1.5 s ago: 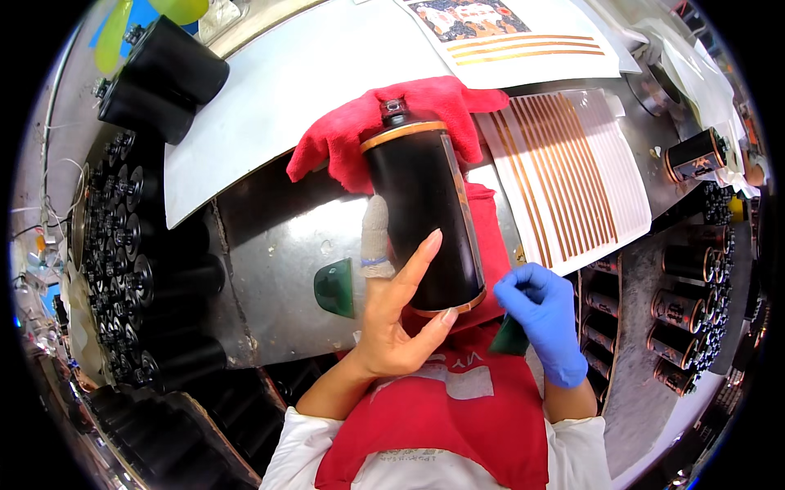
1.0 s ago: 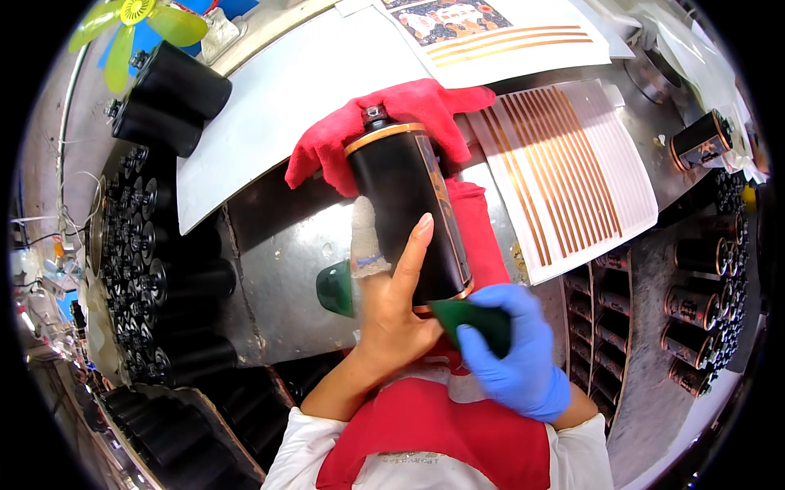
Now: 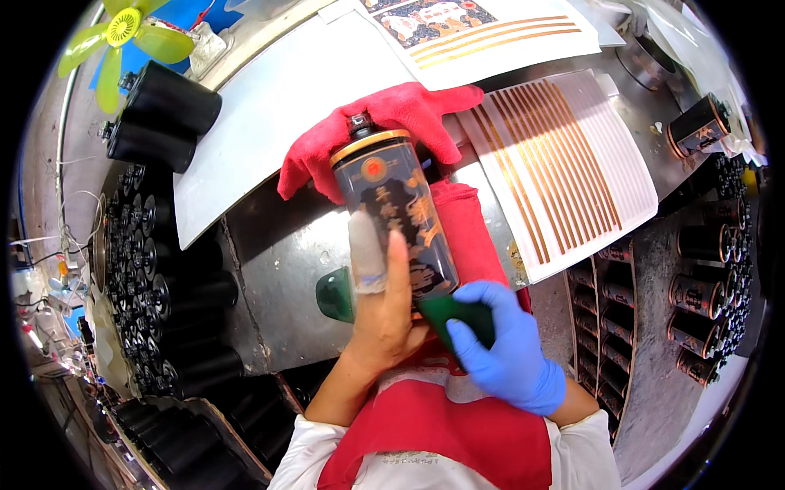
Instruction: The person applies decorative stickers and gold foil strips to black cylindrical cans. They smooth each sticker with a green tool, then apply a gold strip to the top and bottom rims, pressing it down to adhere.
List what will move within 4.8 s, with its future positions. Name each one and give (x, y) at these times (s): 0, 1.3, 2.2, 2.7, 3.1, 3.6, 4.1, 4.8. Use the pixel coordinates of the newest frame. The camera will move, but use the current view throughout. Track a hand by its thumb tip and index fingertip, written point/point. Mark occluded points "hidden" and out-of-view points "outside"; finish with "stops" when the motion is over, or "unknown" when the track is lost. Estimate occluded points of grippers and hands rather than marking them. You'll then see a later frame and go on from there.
black bottle with gold rims: (392, 214) (389, 221) (390, 225) (395, 225) (391, 221) (390, 220) (393, 223) (367, 215)
green scraper: (457, 321) (475, 324) (483, 317) (485, 300) (481, 301) (453, 334) (487, 304) (498, 219)
left hand: (438, 299)/(376, 236) (435, 297)/(412, 253) (428, 307)/(365, 254) (407, 332)/(357, 305) (442, 321)/(456, 313) (424, 301)/(398, 267) (420, 326)/(407, 318) (434, 313)/(452, 291)
right hand: (456, 327)/(465, 293) (471, 323)/(477, 290) (480, 310)/(488, 280) (485, 290)/(492, 262) (478, 291)/(483, 264) (452, 334)/(452, 307) (486, 293)/(489, 265) (482, 162)/(474, 166)

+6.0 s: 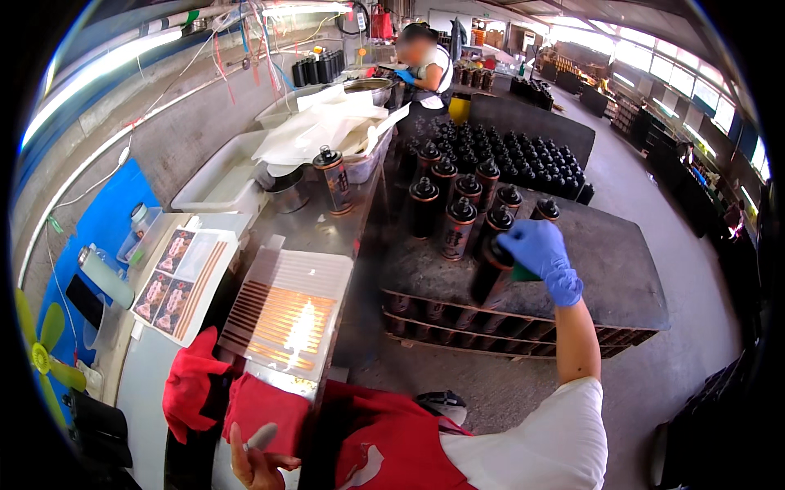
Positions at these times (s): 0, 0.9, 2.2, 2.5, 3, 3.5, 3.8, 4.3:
black cylindrical bottle: (98, 416) (103, 417) (241, 408) (247, 408) (240, 404) (239, 404) (223, 407) (221, 406)
green scraper: (524, 272) hidden (248, 319) (218, 236) (212, 225) (173, 242) (203, 337) (237, 378)
decorative label sticker: (175, 251) (175, 251) (175, 251) (175, 251) (177, 238) (129, 278) (125, 387) (196, 420)
left hand: (256, 451)/(239, 422) (76, 394)/(61, 397) (235, 411)/(211, 403) (237, 410)/(216, 406) (240, 404)/(207, 413) (221, 414)/(211, 411) (219, 425)/(198, 421) (206, 418)/(205, 414)
right hand: (502, 237)/(512, 240) (424, 204)/(430, 203) (212, 323)/(212, 315) (196, 240)/(212, 226) (193, 210)/(199, 206) (140, 243)/(146, 235) (182, 349)/(186, 342) (205, 387)/(212, 386)

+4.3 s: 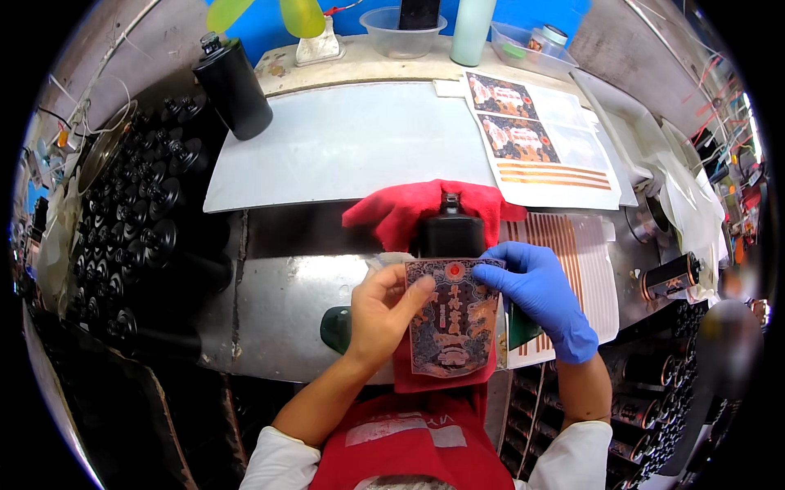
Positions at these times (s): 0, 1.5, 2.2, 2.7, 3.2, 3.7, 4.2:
green scraper: (521, 326) (497, 293) (513, 301) (512, 296) (506, 317) (506, 309) (508, 305)
decorative label sticker: (451, 316) (447, 284) (447, 300) (445, 295) (443, 296) (446, 294) (449, 292)
left hand: (428, 282)/(429, 273) (449, 234)/(410, 220) (431, 259)/(420, 242) (416, 243)/(412, 237) (423, 256)/(412, 254) (425, 246)/(416, 246) (426, 241)/(418, 242)
right hand: (480, 272)/(478, 272) (463, 242)/(482, 224) (482, 255)/(487, 248) (489, 243)/(492, 235) (490, 258)/(495, 256) (490, 247)/(492, 245) (491, 246)/(494, 243)

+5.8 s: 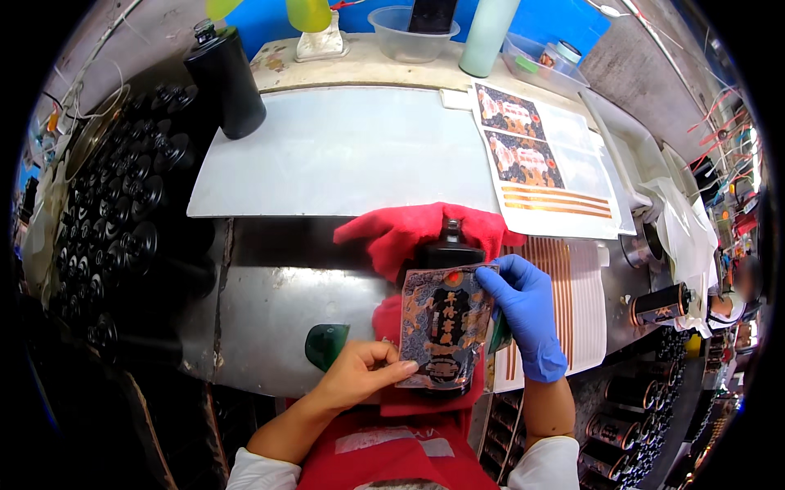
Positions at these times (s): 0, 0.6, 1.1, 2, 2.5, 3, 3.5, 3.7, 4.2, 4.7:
green scraper: (499, 333) (497, 326) (501, 353) (505, 391) (483, 385) (482, 352) (477, 332) (479, 323) (491, 372) (527, 340)
left hand: (412, 365)/(401, 378) (424, 259)/(415, 274) (446, 291)/(418, 228) (426, 352)/(426, 295) (427, 336)/(410, 272) (415, 315)/(399, 260) (400, 254)/(414, 264) (411, 248)/(413, 261) (411, 348)/(400, 293) (330, 344)/(313, 315)
right hand: (480, 273)/(483, 275) (478, 266)/(484, 268) (477, 266)/(484, 262) (483, 349)/(485, 331) (468, 336)/(457, 315) (472, 297)/(450, 302) (477, 269)/(445, 298) (481, 247)/(442, 272) (471, 328)/(455, 315) (519, 347)/(528, 315)

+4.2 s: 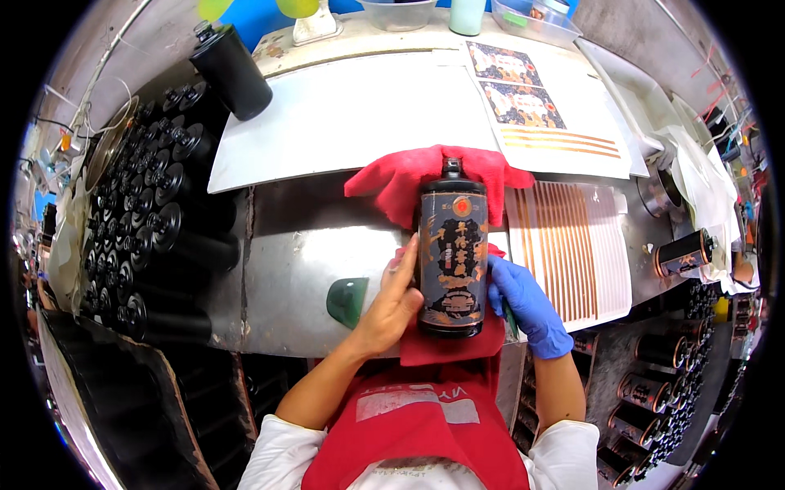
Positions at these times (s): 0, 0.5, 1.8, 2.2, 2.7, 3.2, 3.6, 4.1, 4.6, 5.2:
black cylindrical bottle: (453, 255) (452, 255) (452, 255) (452, 255) (452, 255) (452, 255) (452, 255) (442, 256) (424, 256) (443, 249)
green scraper: (510, 318) (541, 278) (500, 248) (479, 259) (505, 270) (498, 285) (495, 253) (471, 349) (471, 311) (526, 324)
rounded dark green scraper: (346, 300) (346, 304) (411, 236) (429, 263) (383, 272) (401, 294) (355, 279) (348, 294) stops
decorative label sticker: (454, 260) (453, 260) (453, 260) (453, 260) (453, 260) (453, 260) (453, 260) (438, 261) (422, 261) (438, 253)
left hand: (424, 291)/(412, 241) (351, 301)/(333, 274) (405, 216)/(395, 211) (425, 245)/(408, 231) (389, 257)/(378, 248) (393, 278)/(382, 268) (356, 269)/(346, 262) (419, 325)/(402, 278) (407, 327)/(392, 283) (437, 344)/(463, 337)
right hand: (485, 272)/(471, 262) (534, 286)/(540, 252) (506, 235)/(507, 218) (488, 251)/(502, 218) (512, 263)/(519, 241) (499, 276)/(506, 250) (496, 266)/(507, 251) (488, 346)/(489, 331) (488, 328)/(487, 322) (512, 338)/(522, 318)

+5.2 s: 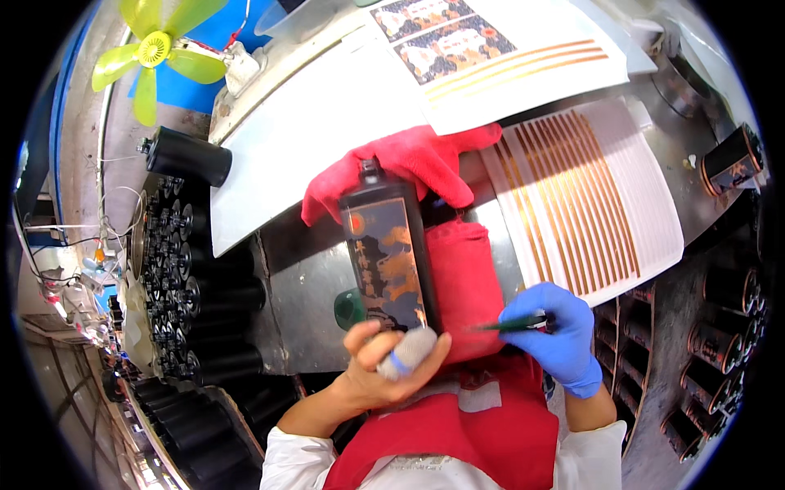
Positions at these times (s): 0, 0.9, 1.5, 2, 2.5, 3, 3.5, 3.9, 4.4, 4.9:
black cylindrical bottle: (390, 260) (420, 258) (417, 265) (417, 257) (417, 261) (422, 255) (371, 262) stops
green scraper: (513, 323) (400, 145) (352, 204) (595, 342) (650, 328) (679, 362) (581, 474) (668, 280) (625, 210) (621, 203)
decorative label sticker: (385, 266) (431, 263) (440, 273) (434, 261) (429, 263) (435, 257) (395, 267) stops
gold foil strip: hidden hidden hidden hidden (626, 200) (636, 248) (491, 350) (504, 246) (479, 181) (480, 181)
left hand: (421, 353)/(442, 346) (426, 332)/(385, 289) (436, 342)/(384, 294) (453, 346)/(370, 266) (444, 354)/(372, 278) (433, 329)/(374, 274) (413, 350)/(413, 273) (365, 293)/(366, 291) (353, 211)/(350, 209) (353, 208)/(346, 206)
right hand: (498, 342)/(503, 319) (406, 186)/(396, 160) (409, 238)/(362, 225) (614, 304)/(604, 322) (650, 290)/(648, 281) (695, 268)/(675, 281) (534, 412)/(546, 378) (619, 191)/(628, 199) (579, 136)/(581, 147) (580, 138)/(584, 146)

